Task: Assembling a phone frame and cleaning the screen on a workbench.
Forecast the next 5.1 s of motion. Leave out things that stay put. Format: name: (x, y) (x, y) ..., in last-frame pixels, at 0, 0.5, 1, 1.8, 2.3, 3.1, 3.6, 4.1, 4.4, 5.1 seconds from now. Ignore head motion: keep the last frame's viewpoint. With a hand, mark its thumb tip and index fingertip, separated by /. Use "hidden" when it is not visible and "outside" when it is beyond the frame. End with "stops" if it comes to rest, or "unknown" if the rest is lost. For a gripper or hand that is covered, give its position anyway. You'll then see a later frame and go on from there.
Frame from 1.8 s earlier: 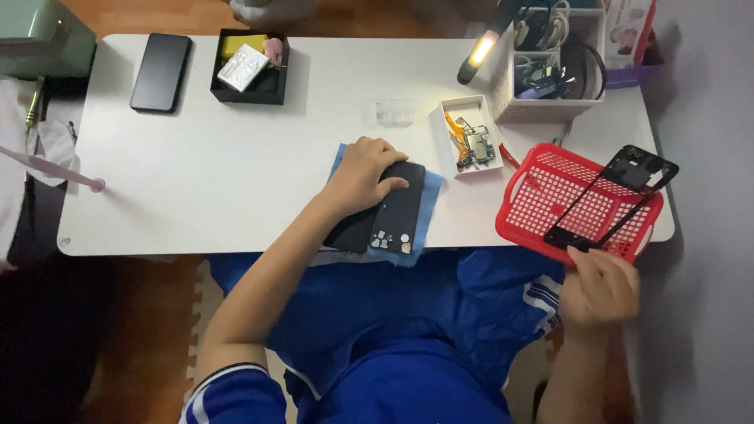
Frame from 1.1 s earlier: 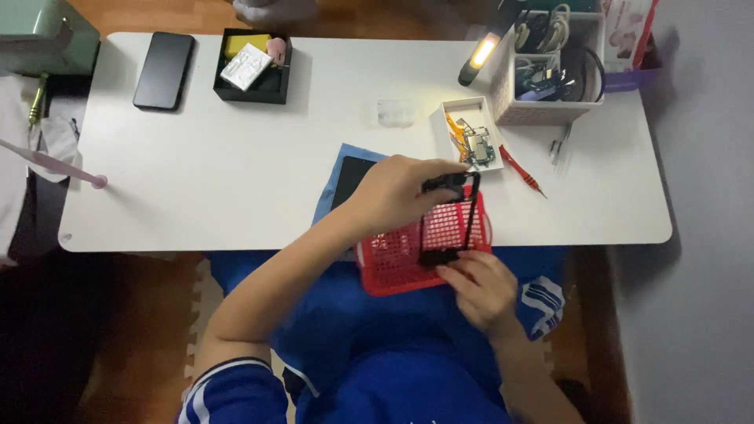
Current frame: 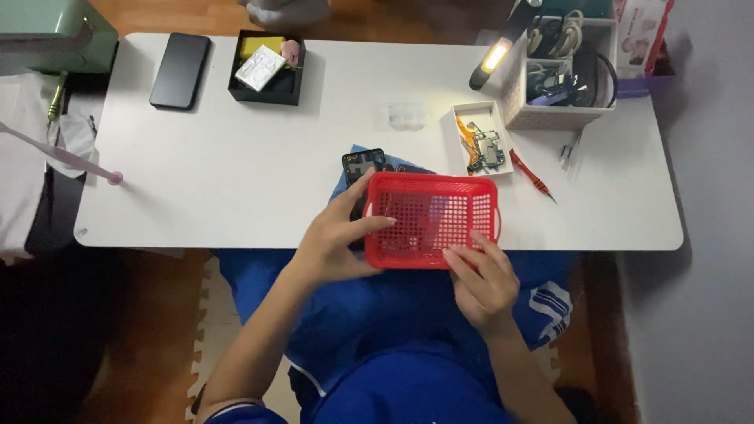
red plastic basket: (432, 220) (383, 63) (373, 57) stops
black phone mid-frame: (369, 188) (369, 188) (369, 188) (369, 188) (369, 188) (275, 200) (206, 168) (260, 167) (293, 211) (395, 218)
blue cloth: (383, 177) (383, 177) (383, 177) (387, 196) (385, 185) stops
dark blue phone back cover with stickers: (409, 203) (409, 203) (409, 203) (409, 192) (407, 182) stops
left hand: (393, 265)/(398, 223) (348, 103)/(343, 74) (357, 148)/(357, 109) (347, 181)/(346, 151) (348, 177)/(328, 134) (278, 205)/(281, 211) (220, 188)/(213, 182) (297, 208)/(286, 177) (320, 249)/(312, 216) (352, 217)/(356, 205)
right hand: (447, 258)/(449, 255) (467, 258)/(476, 242) (438, 241)/(445, 207) (414, 189)/(437, 155) (408, 198)/(423, 156) (444, 254)/(464, 210) (439, 235)/(438, 221) (423, 228)/(425, 208) (398, 243)/(402, 208) (431, 255)/(445, 220)

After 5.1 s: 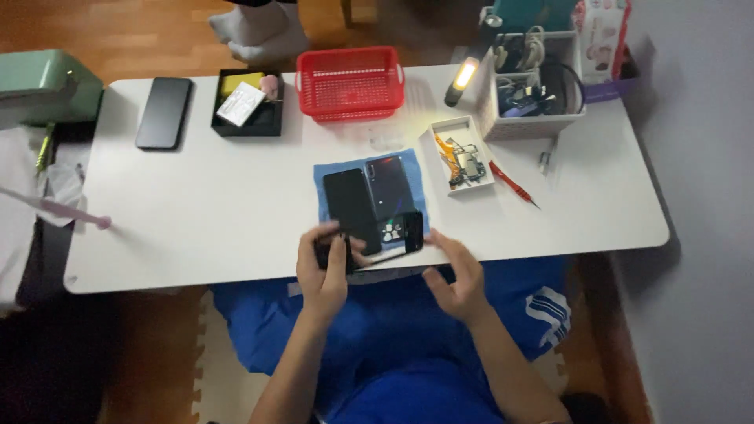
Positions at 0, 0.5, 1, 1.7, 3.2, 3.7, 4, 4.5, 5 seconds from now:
black phone mid-frame: (371, 240) (376, 192) (374, 198) (371, 202) (379, 200) (386, 195) (390, 193) (390, 193) (382, 198)
white wipe: (60, 191) (60, 191) (60, 191) (60, 191) (60, 191) hidden hidden hidden (256, 133)
left hand: (339, 240)/(341, 227) (355, 204)/(346, 188) (382, 228)/(345, 192) (380, 233)/(342, 195) (314, 190)/(271, 167) (136, 189)/(108, 182) unknown
right hand: (421, 271)/(433, 234) (513, 211)/(541, 185) (501, 215)/(554, 171) (482, 206)/(519, 224) (405, 188)/(399, 162) (397, 172)/(396, 150) (397, 171)/(394, 149) (396, 176)/(385, 157) (395, 167)/(389, 153)

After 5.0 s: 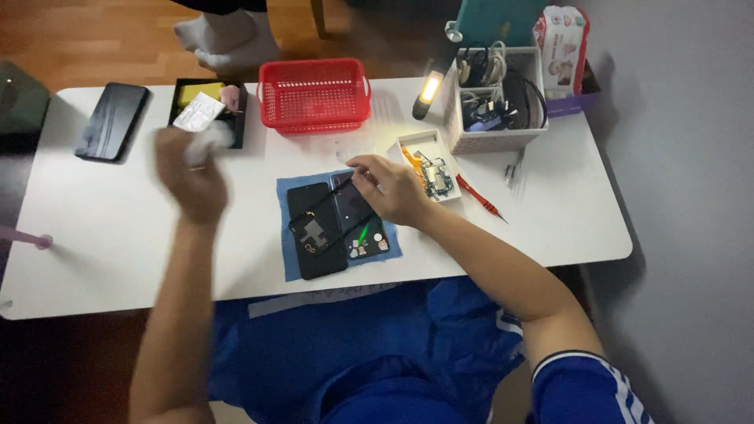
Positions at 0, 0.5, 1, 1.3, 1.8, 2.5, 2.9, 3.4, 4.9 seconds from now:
white wipe: (207, 144) (345, 159) (366, 155) (388, 149) (378, 141) (362, 139) (343, 140) (354, 163) (363, 177)
left hand: (214, 141)/(196, 137) (366, 143)/(358, 132) (382, 166)/(371, 139) (380, 182)/(385, 168) (381, 175)/(359, 150) (350, 141)/(343, 123) (323, 127)/(327, 127) (338, 139)/(347, 147) (356, 163)/(339, 115)
right hand: (355, 180)/(350, 166) (378, 144)/(378, 141) (392, 128)/(391, 133) (431, 112)/(421, 117) (419, 125)/(419, 124) (397, 132)/(416, 109) (393, 128)/(392, 126) (385, 140)/(376, 137) (362, 170)/(367, 168)

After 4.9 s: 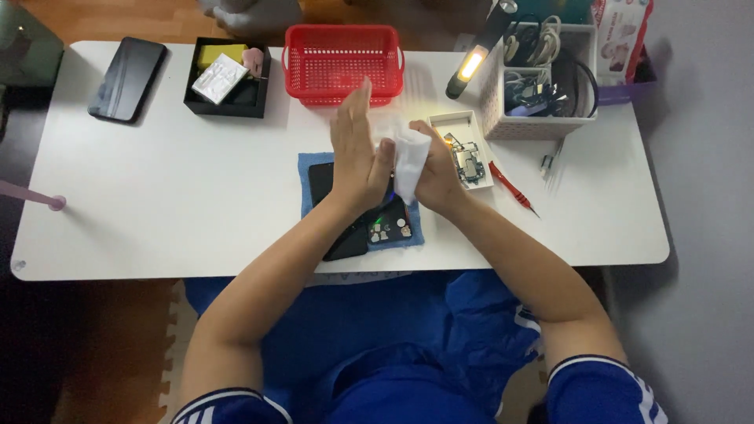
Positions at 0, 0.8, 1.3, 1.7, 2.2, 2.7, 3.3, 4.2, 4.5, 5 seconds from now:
white wipe: (408, 158) (398, 131) (399, 138) (405, 139) (410, 143) (409, 145) (406, 123) (370, 176) (371, 179) (371, 185)
left hand: (389, 141)/(374, 86) (388, 114)/(394, 115) (375, 113)/(379, 117) (405, 128)/(404, 125) (390, 141)/(398, 130) (370, 121)/(377, 109) (404, 146)/(389, 119) (351, 235)/(345, 218) stops
right hand: (393, 149)/(398, 146) (418, 114)/(414, 126) (403, 120)/(403, 122) (402, 123)/(403, 124) (428, 132)/(421, 128) (444, 136)/(426, 138) (412, 132)/(414, 111) (386, 182)/(383, 188) stops

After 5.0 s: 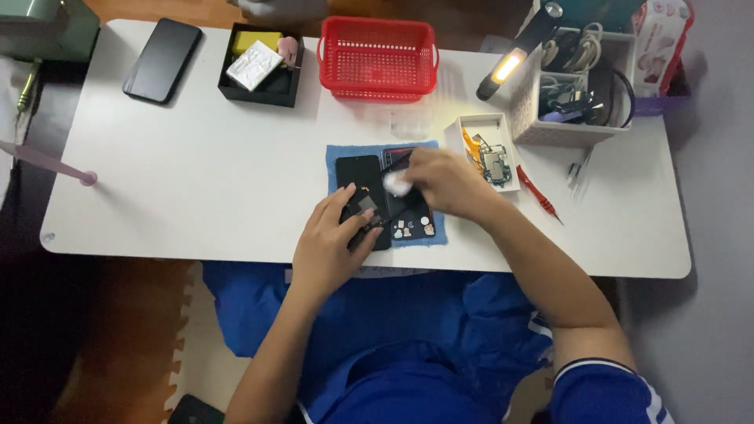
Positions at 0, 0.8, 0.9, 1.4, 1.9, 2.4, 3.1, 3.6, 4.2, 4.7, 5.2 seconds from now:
white wipe: (397, 183) (383, 184) (376, 191) (399, 168) (408, 155) (365, 205) (563, 123) (137, 312) hidden hidden hidden
left hand: (375, 230)/(370, 214) (377, 234)/(357, 192) (378, 235)/(356, 190) (378, 234)/(356, 186) (378, 235)/(350, 183) (379, 236)/(316, 171) (378, 239)/(331, 177) (375, 239)/(345, 192) (384, 230)/(360, 184) (381, 235)/(359, 190) (382, 234)/(363, 194)
right hand: (412, 181)/(409, 188) (401, 186)/(392, 185) (400, 187)/(392, 186) (418, 169)/(414, 172) (427, 167)/(419, 165) (379, 210)/(374, 213) (562, 154)/(558, 159) (552, 254)/(531, 238) (689, 104)/(696, 93) (629, 57)/(688, 46) (689, 32)/(645, 47)

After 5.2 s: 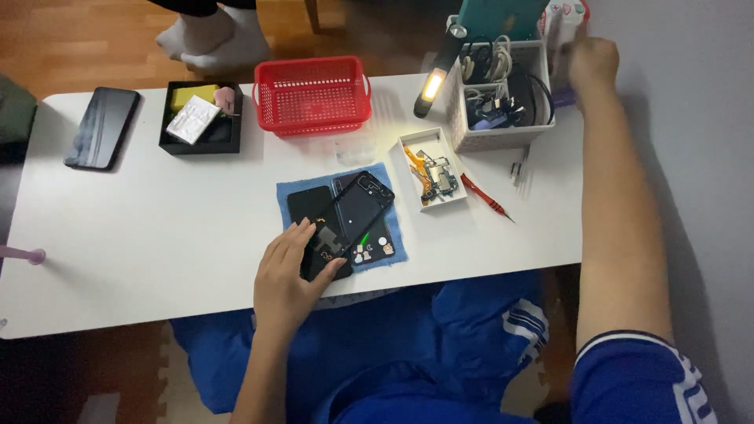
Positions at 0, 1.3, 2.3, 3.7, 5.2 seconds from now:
right hand: (589, 28)/(557, 46) (568, 65)/(567, 54) (571, 57)/(568, 62) (560, 38)/(574, 35) (577, 51)/(590, 37)

